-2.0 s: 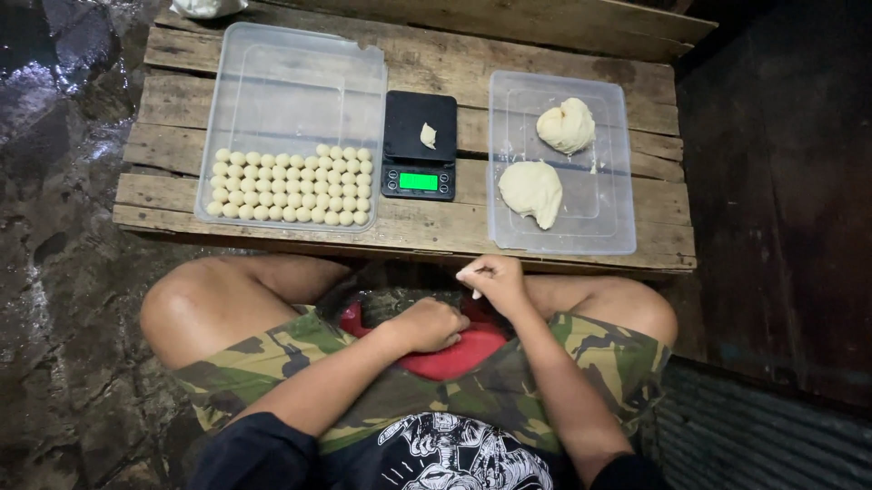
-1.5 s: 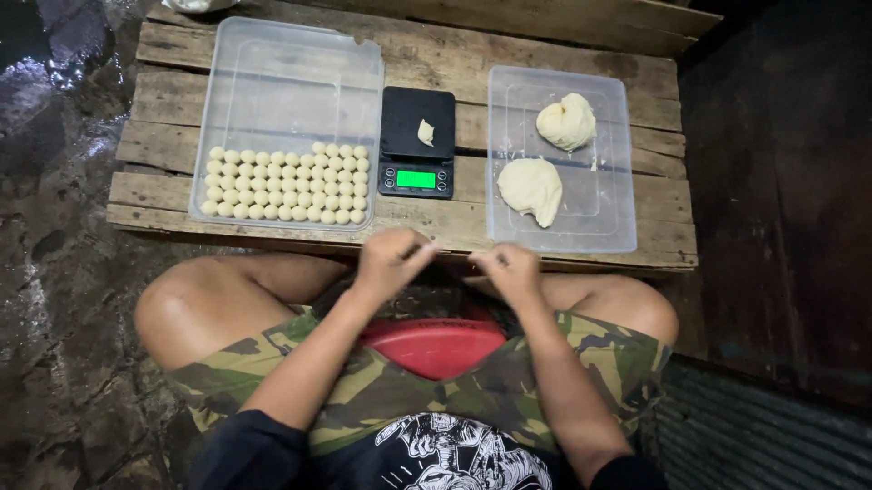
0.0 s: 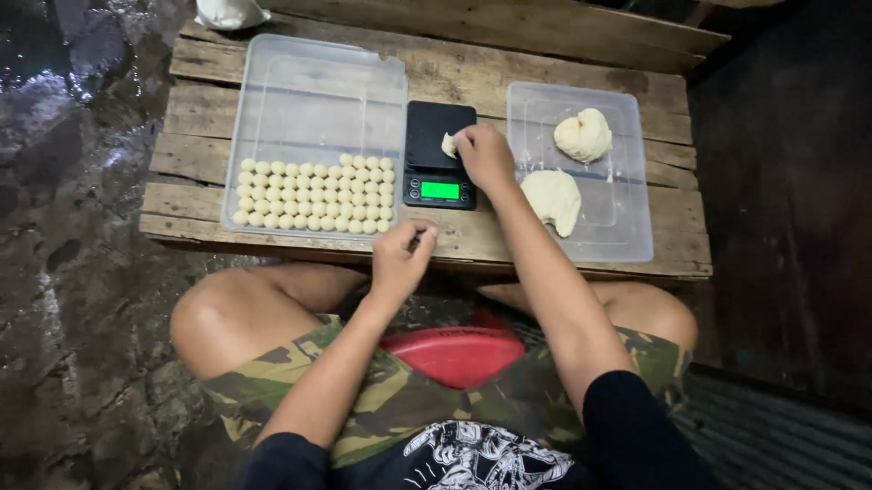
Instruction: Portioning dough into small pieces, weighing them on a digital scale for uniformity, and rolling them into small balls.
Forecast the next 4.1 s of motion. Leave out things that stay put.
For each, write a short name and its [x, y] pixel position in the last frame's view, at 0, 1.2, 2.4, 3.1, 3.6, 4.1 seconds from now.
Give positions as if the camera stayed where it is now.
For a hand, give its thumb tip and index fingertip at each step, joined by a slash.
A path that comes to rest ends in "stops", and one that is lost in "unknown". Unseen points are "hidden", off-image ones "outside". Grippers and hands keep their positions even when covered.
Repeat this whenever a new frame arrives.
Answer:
small dough piece (first ball): [448, 144] [448, 144] [525, 326] hidden hidden [507, 373]
left hand: [435, 231]/[437, 231] [442, 145]/[440, 128] [525, 306]/[537, 304] [519, 338]/[531, 280] [504, 327]/[526, 285] [508, 351]/[541, 303]
right hand: [457, 140]/[458, 142] [590, 251]/[598, 240] [538, 330]/[557, 254] [551, 412]/[569, 297] [546, 414]/[584, 319] [535, 390]/[573, 307]

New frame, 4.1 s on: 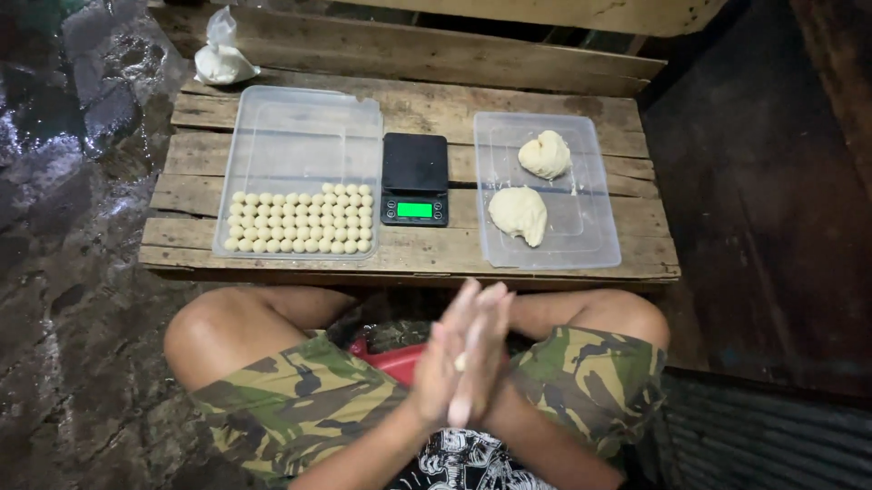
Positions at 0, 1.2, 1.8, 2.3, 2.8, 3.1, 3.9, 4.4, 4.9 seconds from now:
small dough piece (first ball): [461, 362] hidden hidden hidden hidden [314, 188] stops
small dough piece (second ball): hidden hidden hidden hidden hidden hidden hidden [544, 247] [580, 241]
left hand: [452, 336]/[485, 294] [471, 317]/[478, 291] [396, 270]/[397, 265] [311, 181]/[302, 178] [325, 206]/[314, 179] [374, 219]/[369, 196] [523, 252]/[545, 219] [525, 252]/[546, 221] [522, 252]/[546, 213]
right hand: [487, 376]/[516, 296] [474, 339]/[491, 279] [497, 300]/[523, 257] [487, 283]/[506, 250] [484, 284]/[501, 251] [524, 263]/[553, 236] [538, 243]/[543, 235] [536, 245]/[539, 240] [587, 244]/[583, 241]

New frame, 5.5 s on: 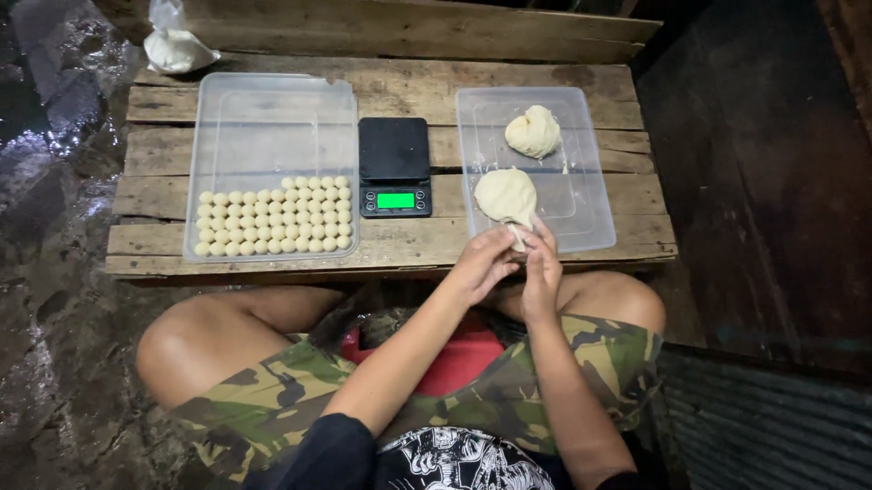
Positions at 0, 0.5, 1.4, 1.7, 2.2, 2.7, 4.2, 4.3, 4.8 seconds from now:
small dough piece (second ball): [519, 238] [468, 253] [476, 262] [474, 257] [469, 258] [404, 194] [396, 151] stops
left hand: [511, 235]/[515, 230] [476, 272]/[474, 245] [472, 270]/[472, 253] [471, 274]/[473, 252] [470, 271]/[467, 251] [411, 198]/[407, 192] [407, 326]/[407, 316] [405, 326]/[404, 312] [404, 327]/[402, 310]
right hand: [535, 252]/[516, 232] [470, 263]/[475, 248] [475, 260]/[479, 255] [477, 256]/[479, 252] [474, 258]/[478, 251] [485, 251]/[496, 227] [501, 244]/[512, 227] [510, 241]/[531, 225] [530, 228]/[534, 229]

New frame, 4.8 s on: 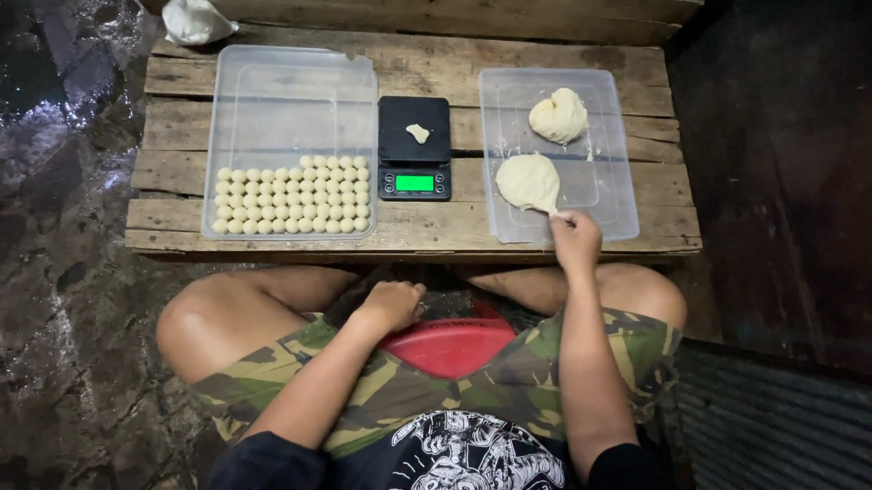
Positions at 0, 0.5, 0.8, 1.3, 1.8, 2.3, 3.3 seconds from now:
small dough piece (second ball): [417, 132] [417, 132] [417, 132] [417, 132] [417, 132] [417, 132] [441, 131]
left hand: [420, 311]/[418, 294] [417, 310]/[417, 293] [414, 304]/[416, 292] [416, 309]/[420, 295] [419, 311]/[419, 293] [427, 313]/[424, 299] [446, 142]/[439, 131]
right hand: [552, 216]/[556, 217] [516, 189]/[508, 184] [431, 125]/[431, 130] [484, 142]/[495, 143] [566, 232]/[579, 217] [556, 227]/[560, 220] [561, 227]/[560, 227]

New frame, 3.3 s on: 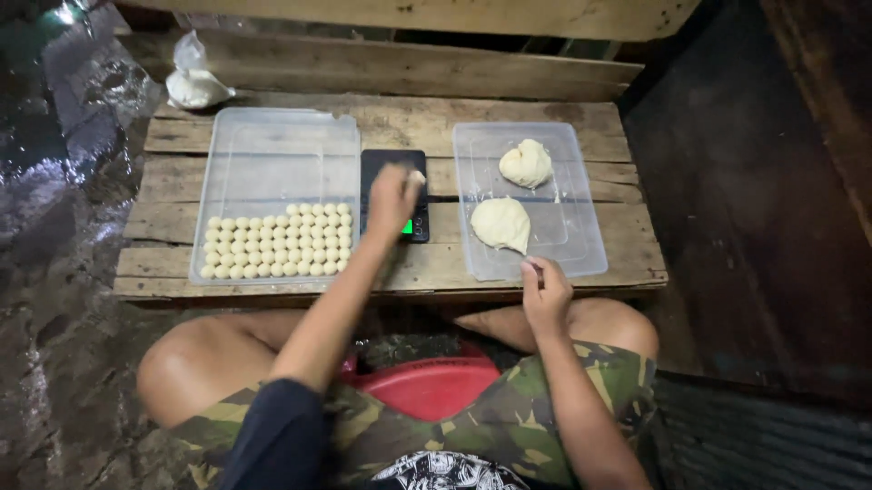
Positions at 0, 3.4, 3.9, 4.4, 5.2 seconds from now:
left hand: [421, 188]/[414, 179] [418, 342]/[416, 321] [392, 337]/[408, 312] [436, 363]/[445, 324] [304, 261]/[310, 265]
right hand: [529, 262]/[528, 262] [424, 370]/[447, 309] [405, 390]/[419, 333] [416, 379]/[426, 330] [445, 326]/[461, 282]

